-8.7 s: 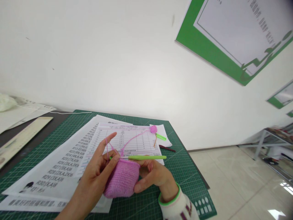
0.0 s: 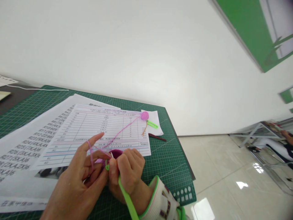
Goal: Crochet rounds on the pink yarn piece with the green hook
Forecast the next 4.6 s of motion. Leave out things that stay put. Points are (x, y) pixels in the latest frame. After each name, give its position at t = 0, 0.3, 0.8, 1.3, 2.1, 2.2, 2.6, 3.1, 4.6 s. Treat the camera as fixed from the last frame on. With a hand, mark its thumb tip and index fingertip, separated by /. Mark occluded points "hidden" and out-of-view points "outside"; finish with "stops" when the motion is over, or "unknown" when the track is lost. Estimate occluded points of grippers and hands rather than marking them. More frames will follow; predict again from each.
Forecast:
pink crocheted piece: (114, 156) (109, 182) (104, 190) (105, 189) (109, 194) (108, 192) (110, 184) (109, 185) (104, 195)
green-handled crochet hook: (125, 193) (131, 206) (132, 201) (146, 193) (143, 188) (142, 188) (131, 188) (138, 188) (135, 202)
right hand: (113, 162)/(113, 173) (118, 180)/(114, 178) (120, 186)/(112, 179) (122, 174)/(131, 191) (124, 163)/(126, 181) (123, 161)/(127, 182) (122, 155)/(120, 174) (126, 162)/(123, 176) (118, 189)/(116, 180)

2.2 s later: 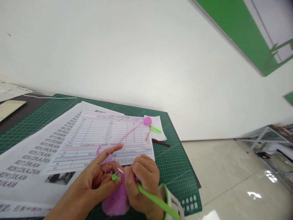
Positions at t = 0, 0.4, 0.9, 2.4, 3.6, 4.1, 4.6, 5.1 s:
pink crocheted piece: (115, 198) (116, 190) (116, 191) (112, 201) (118, 199) (116, 200) (121, 193) (124, 186)
green-handled crochet hook: (148, 194) (137, 195) (144, 194) (142, 208) (158, 180) (146, 197) (153, 190) (152, 197)
left hand: (125, 172)/(122, 146) (124, 167)/(114, 145) (122, 168)/(115, 142) (119, 175)/(121, 144) (122, 175)/(122, 146) (122, 178)/(124, 147) (123, 177)/(122, 146) (117, 164)/(119, 153)
right hand: (130, 167)/(133, 188) (128, 161)/(126, 180) (132, 168)/(129, 182) (126, 194)/(123, 185) (145, 166)/(139, 191) (134, 172)/(132, 186) (138, 174)/(126, 181) (141, 179)/(132, 178)

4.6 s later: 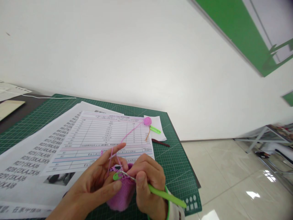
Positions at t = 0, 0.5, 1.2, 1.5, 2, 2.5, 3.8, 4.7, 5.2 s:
pink crocheted piece: (122, 193) (125, 186) (130, 167) (133, 167) (136, 173) (135, 178) (132, 195) (120, 199) (121, 195)
green-handled crochet hook: (153, 190) (153, 197) (162, 172) (158, 156) (156, 154) (151, 154) (159, 168) (168, 169) (155, 139)
left hand: (123, 177)/(122, 146) (117, 165)/(119, 153) (117, 164)/(122, 154) (115, 162)/(119, 153) (114, 160)/(116, 146) (108, 155)/(109, 142) (122, 181)/(132, 168) (122, 186)/(119, 191) (119, 180)/(120, 186)
right hand: (139, 174)/(127, 181) (141, 179)/(132, 178) (150, 154)/(140, 161) (152, 140)/(139, 157) (147, 139)/(141, 157) (143, 141)/(141, 160) (139, 148)/(133, 173) (148, 149)/(147, 163) (142, 140)/(143, 143)

